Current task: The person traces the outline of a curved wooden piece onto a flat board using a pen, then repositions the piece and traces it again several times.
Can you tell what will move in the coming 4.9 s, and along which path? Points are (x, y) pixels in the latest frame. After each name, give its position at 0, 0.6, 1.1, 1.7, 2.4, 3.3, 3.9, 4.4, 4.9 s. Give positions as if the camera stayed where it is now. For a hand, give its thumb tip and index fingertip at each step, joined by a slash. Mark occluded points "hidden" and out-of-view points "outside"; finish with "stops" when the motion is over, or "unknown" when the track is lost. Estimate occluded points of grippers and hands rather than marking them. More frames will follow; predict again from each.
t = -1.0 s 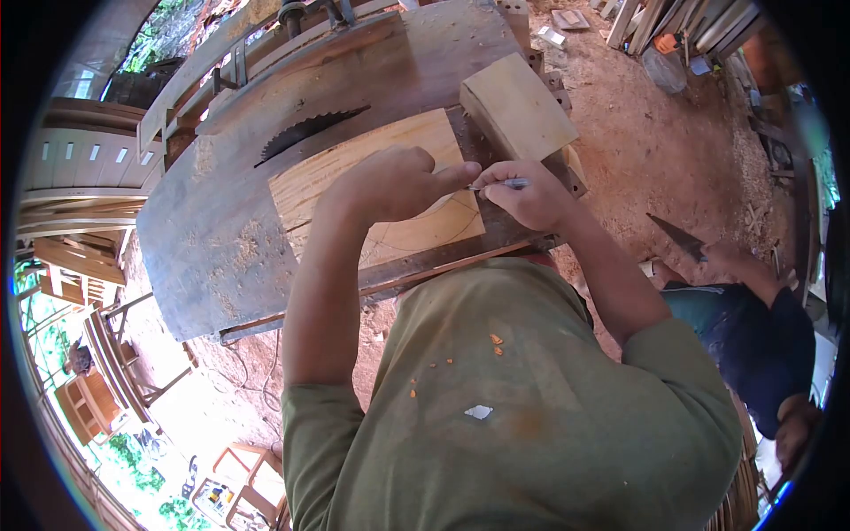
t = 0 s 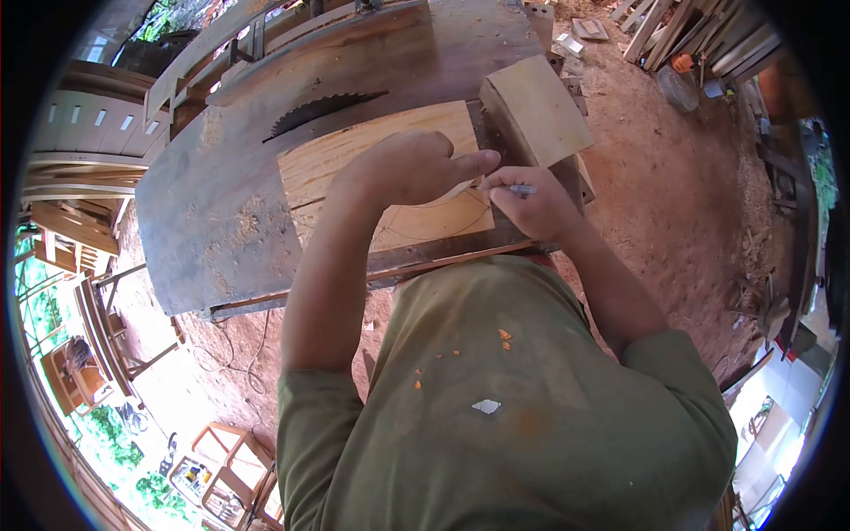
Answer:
silver-grey pen: (513, 189) (509, 197) (477, 229) (458, 234) hidden (520, 178) (388, 124) (377, 149) (387, 129)
left hand: (500, 155)/(433, 171) (497, 153)/(436, 163) (498, 155)/(433, 168) (497, 157)/(438, 175) (502, 163)/(439, 169) (475, 157)/(429, 174) (488, 225)/(459, 207) (472, 222)/(444, 212) (474, 223)/(443, 216)
right hand: (495, 188)/(487, 185) (498, 193)/(492, 183) (465, 222)/(458, 212) (451, 235)/(441, 223) (387, 253)/(384, 223) (515, 181)/(499, 168) (376, 131)/(375, 130) (368, 159)/(376, 160) (377, 139)/(382, 139)

